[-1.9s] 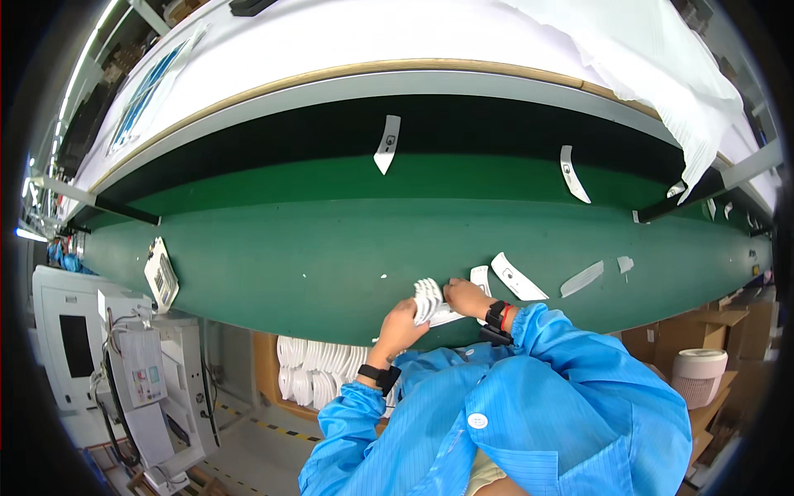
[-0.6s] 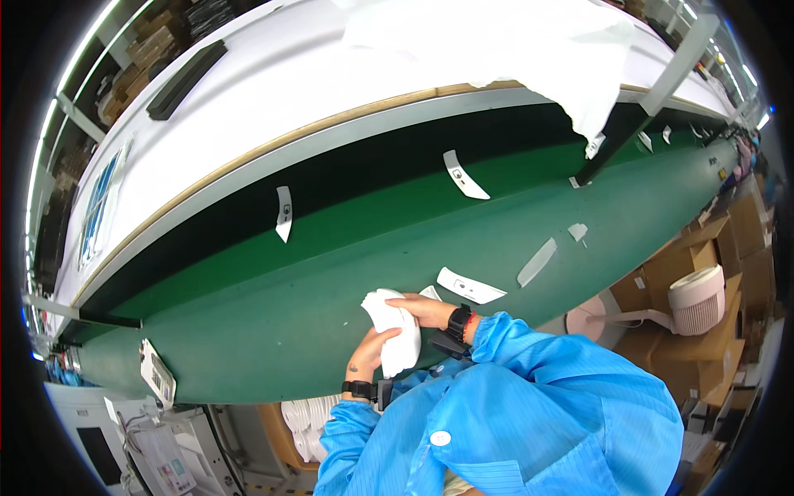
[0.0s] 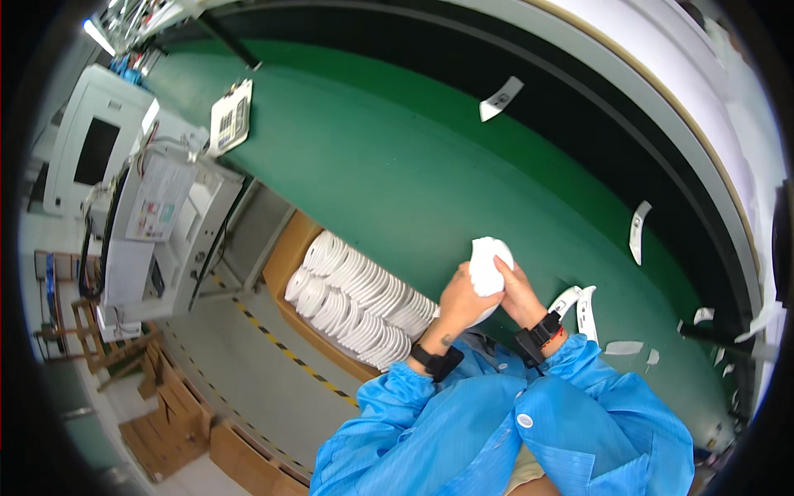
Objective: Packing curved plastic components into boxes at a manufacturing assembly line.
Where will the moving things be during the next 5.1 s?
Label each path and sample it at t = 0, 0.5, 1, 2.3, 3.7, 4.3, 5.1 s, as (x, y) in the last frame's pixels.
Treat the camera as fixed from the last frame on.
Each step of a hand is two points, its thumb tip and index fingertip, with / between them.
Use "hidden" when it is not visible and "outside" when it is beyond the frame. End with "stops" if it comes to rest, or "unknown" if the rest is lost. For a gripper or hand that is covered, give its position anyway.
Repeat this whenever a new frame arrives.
stack of white curved plastic parts: (488, 269) (392, 323) (419, 307) hidden hidden hidden hidden
white curved plastic part: (564, 301) (564, 301) (564, 301) (547, 297) hidden hidden hidden
white curved plastic part: (586, 314) (586, 314) (586, 314) (573, 307) (575, 305) (567, 299) (580, 301)
left hand: (501, 295)/(478, 263) (400, 333)/(383, 316) (425, 319)/(411, 299) (536, 298)/(548, 272) (438, 86)/(430, 81) (378, 77)/(370, 78) (531, 140)/(514, 126)
right hand: (495, 258)/(487, 251) (458, 297)/(453, 269) unknown

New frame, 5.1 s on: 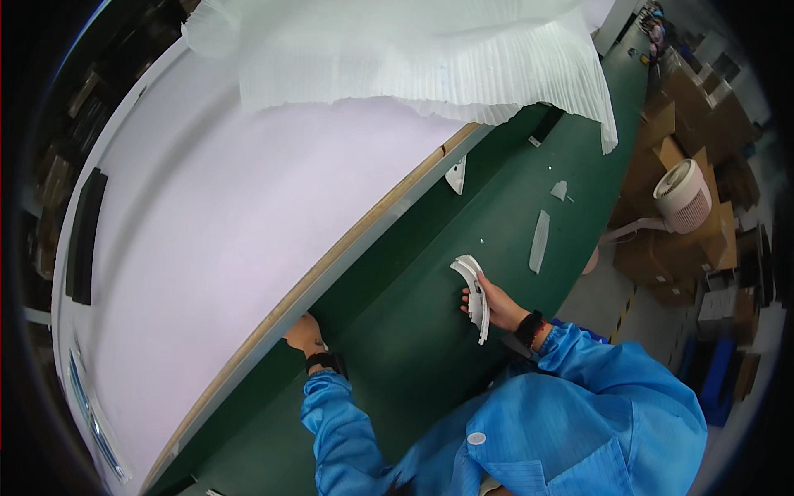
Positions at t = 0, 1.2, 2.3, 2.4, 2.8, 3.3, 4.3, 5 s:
white curved plastic part: hidden (456, 372) (458, 311) stops
cardboard box full of white parts: (430, 465) (430, 465) (429, 454) (427, 453) (432, 457) (445, 452) (412, 455) (422, 462)
left hand: (301, 309)/(285, 319) (465, 425)/(447, 428) (474, 393)/(460, 403) (474, 394)/(463, 409) (466, 396)/(458, 415) (534, 416)/(538, 420) outside (449, 439)/(432, 453)
right hand: (478, 274)/(463, 283) (433, 387)/(432, 383) (484, 326)/(464, 325) (502, 364)/(488, 368) (480, 383)/(465, 380) (462, 377)/(459, 362) (455, 416)/(440, 414) (442, 416)/(427, 415)

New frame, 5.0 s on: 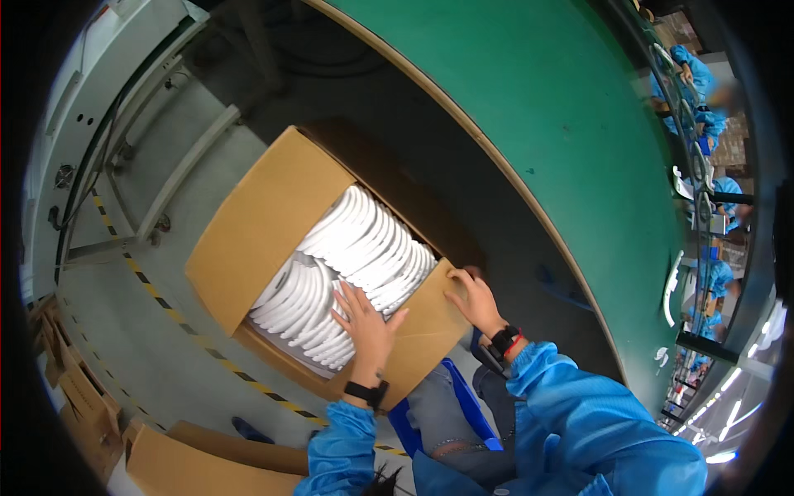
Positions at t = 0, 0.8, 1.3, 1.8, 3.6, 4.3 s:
cardboard box full of white parts: (335, 273) (364, 284) (346, 291) (317, 293) hidden hidden
empty cardboard box with foam liner: (211, 465) (211, 465) (211, 465) (211, 465) (325, 352) (376, 311)
left hand: (403, 317)/(359, 289) (416, 333)/(390, 313) (383, 332)/(367, 326) (340, 423)/(327, 418) outside outside
right hand: (451, 297)/(455, 273) (487, 329)/(492, 306) (456, 371)/(446, 328) (418, 355)/(417, 331) (598, 386)/(590, 378) (650, 157)/(661, 130)

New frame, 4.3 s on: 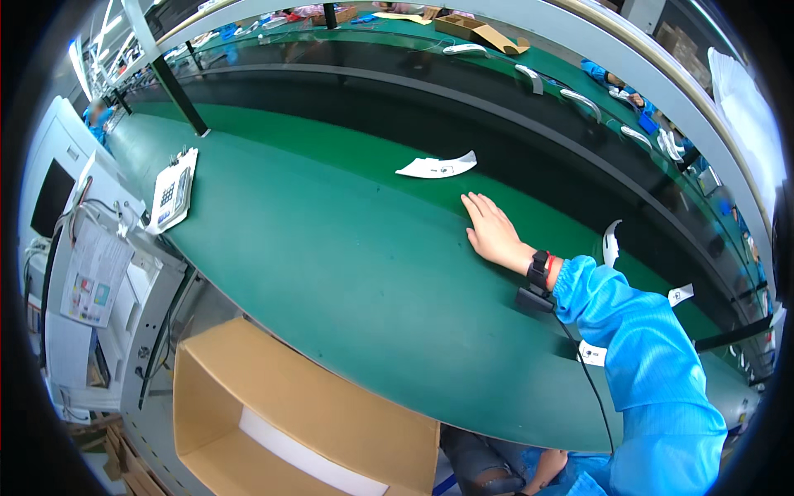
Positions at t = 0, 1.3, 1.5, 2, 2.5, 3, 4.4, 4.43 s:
white curved plastic part: (592, 355) (599, 366) (582, 375) (630, 380) stops
empty cardboard box with foam liner: (298, 422) (372, 445) (372, 445) (372, 445) (372, 445) outside (256, 461) (258, 457)
white curved plastic part: (437, 166) (512, 278) (522, 258) (568, 368) (561, 369) (565, 387) stops
white curved plastic part: (610, 243) (610, 243) (568, 222) (594, 338) (597, 355) (611, 373) stops
white curved plastic part: (680, 294) (680, 294) (680, 294) (680, 294) (628, 276) (594, 248) stops
left hand: outside (552, 273)/(536, 261) (558, 245)/(534, 228) (580, 376)/(562, 359) (593, 370)/(543, 357) outside/(346, 490) (347, 440)/(349, 435) (344, 430)/(345, 426)
right hand: (472, 231)/(466, 197) (584, 387)/(586, 357) (581, 395)/(579, 370) (652, 321)/(657, 291) (615, 266)/(607, 261) (619, 326)/(612, 314) (417, 454)/(416, 430) (422, 457)/(421, 434)

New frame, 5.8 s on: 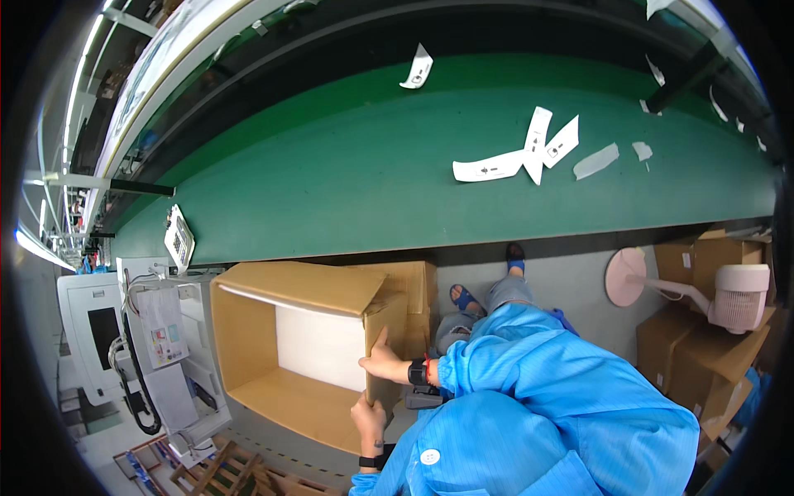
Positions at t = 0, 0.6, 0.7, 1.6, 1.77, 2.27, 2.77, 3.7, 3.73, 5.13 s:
white curved plastic part: (561, 141) (561, 141) (561, 141) (561, 141) (561, 141) (561, 141) (561, 141) (626, 190) (627, 193) hidden
empty cardboard box with foam liner: (310, 350) (333, 334) (335, 329) (338, 329) (343, 325) (369, 265) stops
white curved plastic part: (536, 143) (536, 143) (536, 143) (536, 143) (536, 143) (536, 143) (536, 143) (590, 133) (608, 136) hidden
white curved plastic part: (418, 69) (418, 69) (418, 69) (418, 69) (418, 69) (357, 77) (457, 62) (570, 128) stops
left hand: (376, 398)/(372, 388) (413, 364)/(408, 356) (412, 360)/(407, 352) (416, 330)/(389, 315) (402, 273)/(384, 261) (333, 109)/(332, 118) (415, 83)/(420, 82) (598, 148)/(610, 140) (611, 156)/(627, 150) (616, 92)/(607, 91)
right hand: (360, 359)/(389, 328) (396, 323)/(421, 294) (397, 316)/(421, 289) (457, 270)/(463, 257) (510, 223)/(507, 218) (593, 158)/(590, 152) (554, 110)/(528, 125) (639, 171)/(624, 167) (637, 169)/(621, 165) (652, 141)/(641, 140)

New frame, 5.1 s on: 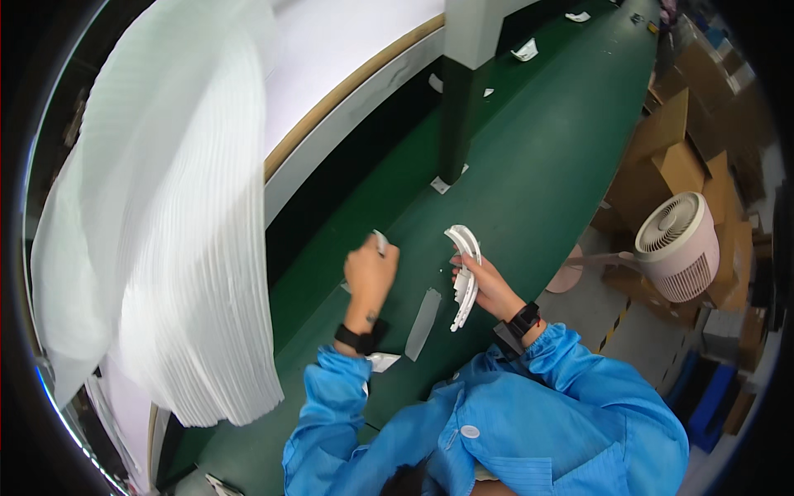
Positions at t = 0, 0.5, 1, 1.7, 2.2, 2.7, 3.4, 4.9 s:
white curved plastic part: (382, 361) (382, 361) (358, 352) hidden hidden hidden hidden hidden
stack of white curved plastic parts: (465, 275) (424, 335) (431, 341) (398, 364) (394, 386) (395, 373) (384, 384) (378, 386)
left hand: (385, 245)/(378, 249) (396, 315)/(406, 313) (366, 342)/(341, 351) (420, 379)/(388, 355) (417, 400)/(383, 373) (337, 414)/(337, 397) (400, 395)/(386, 368) (395, 399)/(371, 375)
right hand: (462, 253)/(452, 253) (414, 324)/(405, 309) (423, 325)/(420, 323) (391, 347)/(385, 343) (379, 387)/(374, 367) (381, 365)/(377, 352) (364, 373)/(359, 354) (361, 374)/(357, 367)

